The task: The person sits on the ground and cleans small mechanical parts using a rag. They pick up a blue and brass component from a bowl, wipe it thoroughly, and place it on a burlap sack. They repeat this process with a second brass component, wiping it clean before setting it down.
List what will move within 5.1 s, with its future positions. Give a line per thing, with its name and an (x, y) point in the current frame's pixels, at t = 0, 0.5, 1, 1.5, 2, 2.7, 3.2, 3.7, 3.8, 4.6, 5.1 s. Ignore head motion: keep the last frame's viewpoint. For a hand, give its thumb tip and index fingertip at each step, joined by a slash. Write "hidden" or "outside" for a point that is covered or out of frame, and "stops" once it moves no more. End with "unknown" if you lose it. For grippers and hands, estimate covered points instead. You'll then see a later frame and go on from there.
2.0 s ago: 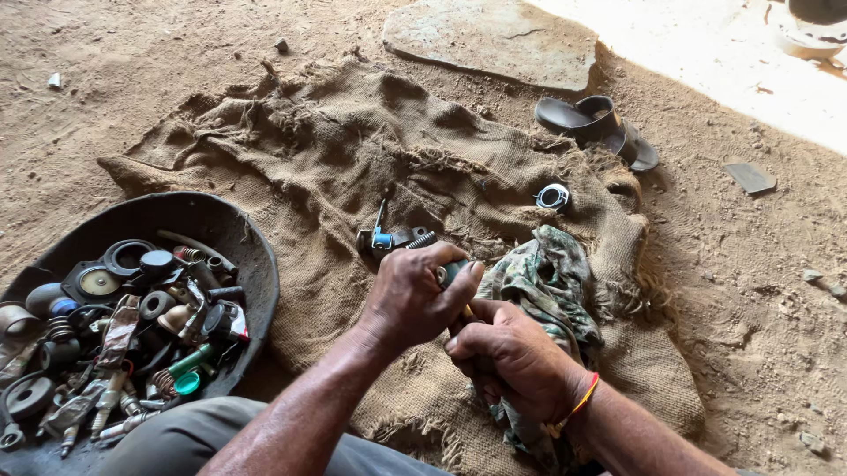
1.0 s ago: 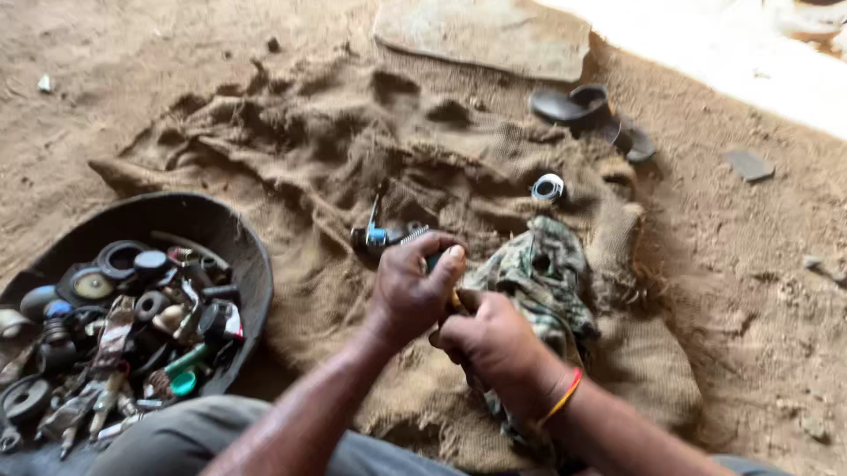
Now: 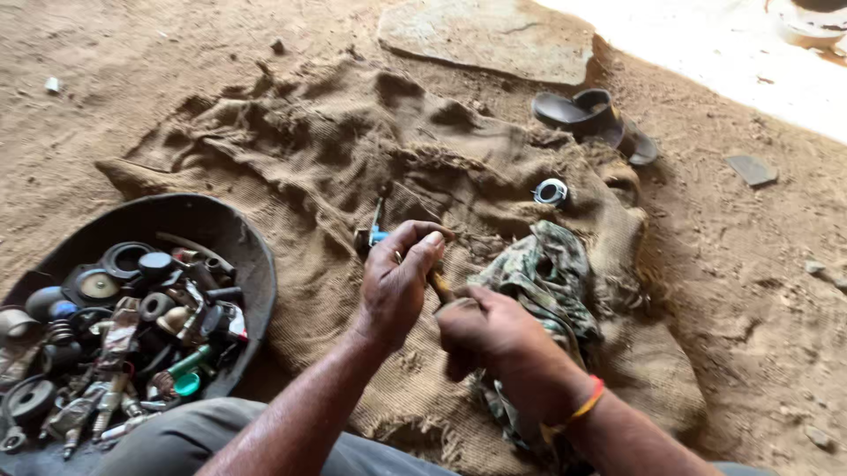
right hand: (443, 316)/(439, 316) (451, 330)/(467, 315) (444, 325)/(474, 307) (438, 325)/(453, 307) (433, 327)/(461, 311) (449, 290)/(443, 303) (434, 305)/(461, 274) (488, 284)/(461, 307) (473, 278)/(445, 301) (444, 306)/(462, 288) (455, 292)/(469, 283)

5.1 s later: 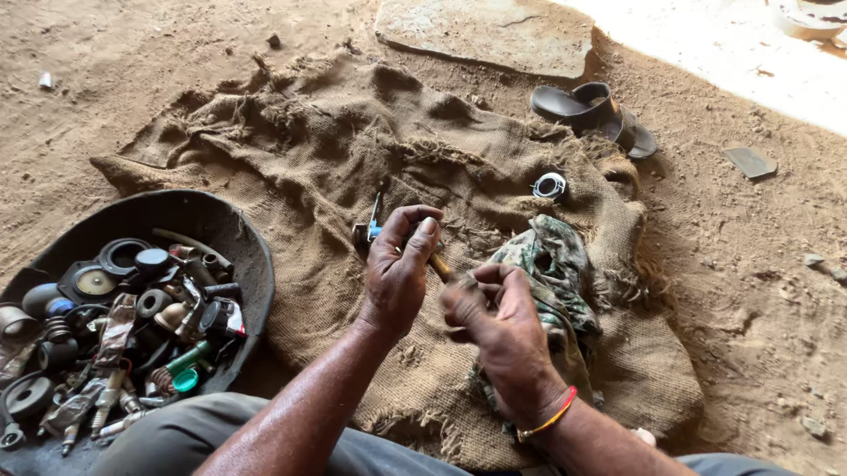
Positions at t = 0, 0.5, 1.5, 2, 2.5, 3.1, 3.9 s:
brass shaft part with blue head and dark rubber boot: (441, 268) (444, 271) (416, 270) (413, 264) (415, 272) (423, 272) (451, 270)
green camouflage rag: (555, 296) (555, 296) (555, 296) (555, 296) (555, 296) (498, 298) (491, 322)
left hand: (430, 225)/(440, 221) (435, 227)/(445, 223) (401, 228)/(404, 231) (410, 232)/(407, 226) (405, 235)/(404, 235) (409, 232)/(412, 234) (459, 251)/(459, 248)
right hand: (456, 285)/(470, 276) (468, 273)/(436, 306) (504, 402)/(504, 376) unknown

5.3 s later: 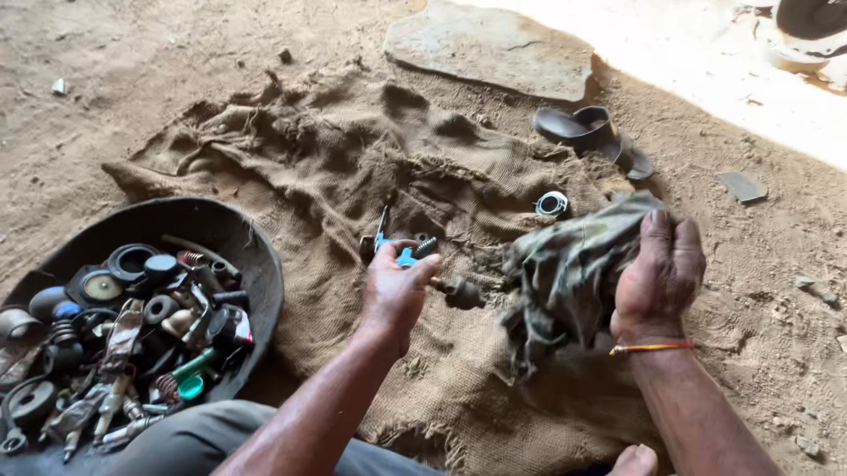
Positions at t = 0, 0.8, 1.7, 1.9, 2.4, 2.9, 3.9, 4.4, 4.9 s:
brass shaft part with blue head and dark rubber boot: (435, 280) (452, 284) (441, 287) (463, 285) (512, 245) (508, 244) (518, 272) (515, 264) (514, 253)
green camouflage rag: (569, 275) (494, 282) (511, 291) (468, 362) (500, 326) (495, 317) (528, 364) (479, 354) (496, 370)
left hand: (438, 254)/(418, 245) (478, 263)/(460, 277) (433, 254)/(457, 240) (451, 268)/(473, 259) (477, 265)/(458, 252) (495, 309)/(487, 295) (490, 321)/(504, 357) (488, 319)/(468, 315) (503, 319)/(503, 342)
right hand: (644, 219)/(630, 229) (474, 304)/(469, 298) (556, 247)/(530, 247) (457, 307)/(441, 306) (511, 259)/(496, 261) (507, 264)/(492, 260) (517, 300)/(493, 289) (493, 277)/(481, 281) (504, 277)/(490, 280)

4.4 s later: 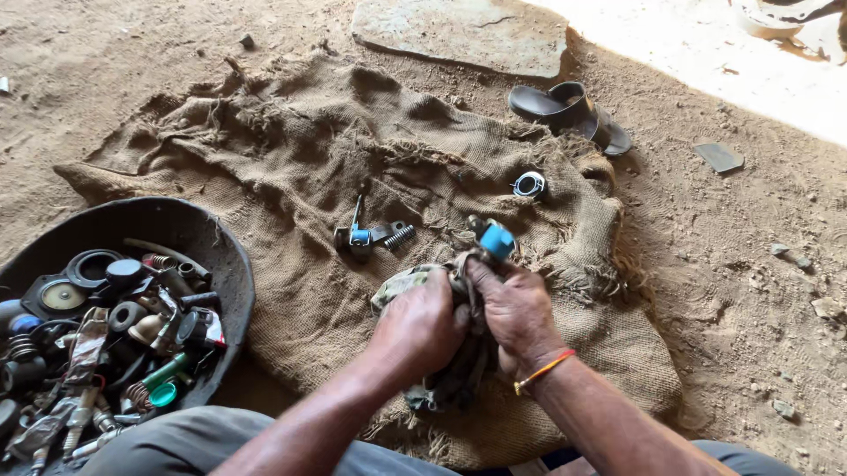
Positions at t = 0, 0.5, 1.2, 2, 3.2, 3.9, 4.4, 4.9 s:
brass shaft part with blue head and dark rubber boot: (492, 247) (489, 237) (483, 249) (496, 269) (482, 254) (486, 243) (485, 224) (483, 242)
green camouflage rag: (461, 341) (475, 360) (481, 329) (496, 352) (456, 349) (477, 359) (483, 340) (470, 350)
left hand: (468, 305)/(448, 302) (481, 305)/(482, 329) (456, 293)/(474, 336) (454, 306)/(466, 349) (447, 304)/(435, 296) (475, 314)/(473, 330) (475, 290)/(488, 302) (461, 299)/(435, 295)
right hand: (471, 262)/(459, 267) (479, 263)/(466, 266) (496, 252)/(462, 253) (497, 290)/(457, 275) (451, 273)/(445, 273) (474, 270)/(455, 266) (490, 244)/(460, 253) (451, 265)/(447, 276)

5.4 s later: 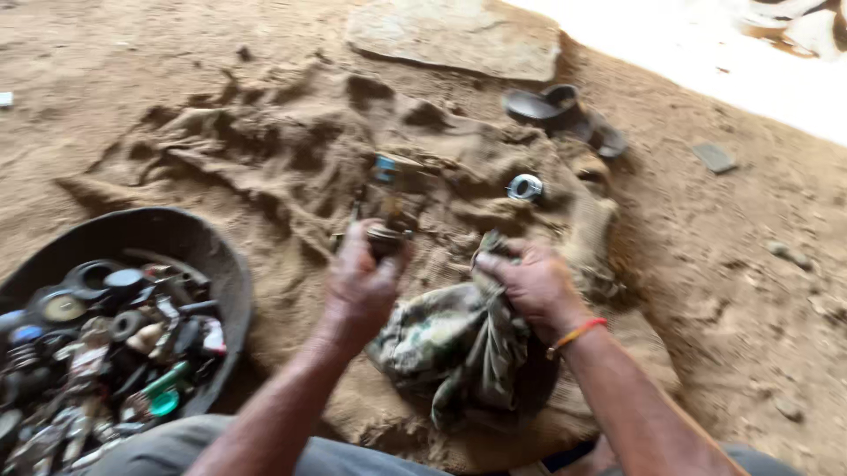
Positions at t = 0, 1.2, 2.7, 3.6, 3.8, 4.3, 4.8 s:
brass shaft part with blue head and dark rubber boot: (386, 209) (445, 276) (431, 283) (415, 265) (424, 268) (425, 264) (429, 264)
green camouflage rag: (463, 341) (521, 355) stops
left hand: (408, 247)/(391, 238) (419, 256)/(407, 265) (435, 319)/(421, 287) (420, 298)/(416, 275) (430, 297)/(423, 280) (424, 292)/(420, 272) (441, 298)/(426, 274)
right hand: (479, 262)/(477, 267) (469, 273)/(463, 278) (440, 312)/(453, 229) (476, 286)/(488, 284) (464, 310)/(462, 245) (451, 303)/(453, 260) (453, 320)/(454, 325)

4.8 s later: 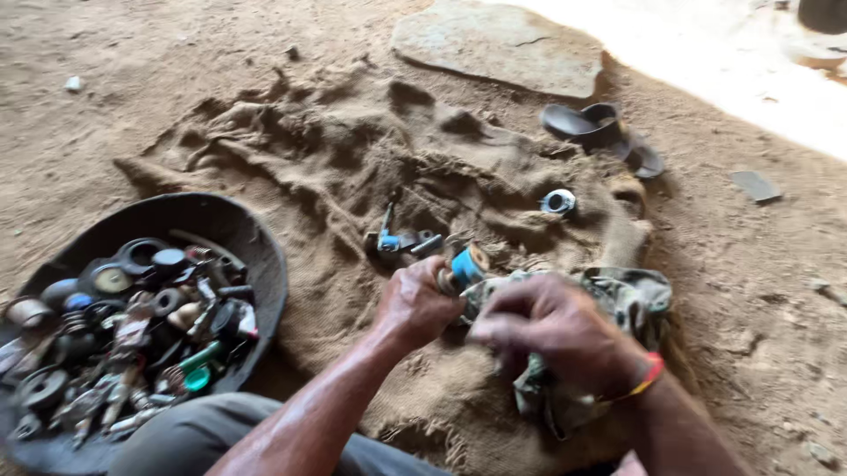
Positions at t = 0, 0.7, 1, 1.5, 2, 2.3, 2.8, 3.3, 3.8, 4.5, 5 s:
brass shaft part with blue head and dark rubber boot: (458, 272) (442, 285) (445, 302) (458, 317) (459, 295) (461, 305) (467, 320) (469, 317) (465, 324) (449, 303) (469, 322)
green camouflage rag: (569, 364) (534, 321) (544, 326) (578, 339) (525, 341) (544, 328) (565, 339) (533, 322) (550, 353) (563, 340) (569, 339)
left hand: (467, 306)/(454, 282) (471, 301)/(464, 282) (466, 315)/(474, 290) (485, 338)/(489, 316) (483, 319)/(478, 320) (482, 320)/(479, 330) (483, 335)/(477, 361) (490, 330)/(481, 343) (473, 313)/(473, 325) (454, 293)/(460, 304) (467, 301)/(480, 315)
right hand: (482, 328)/(482, 334) (533, 262)/(527, 260) (457, 304)/(465, 294) (466, 292)/(474, 298) (495, 272)/(491, 261) (470, 292)/(468, 271) (471, 288)/(490, 300) (562, 259)/(548, 243) (495, 297)/(479, 280) (489, 293)/(479, 274) (489, 284)/(486, 271)

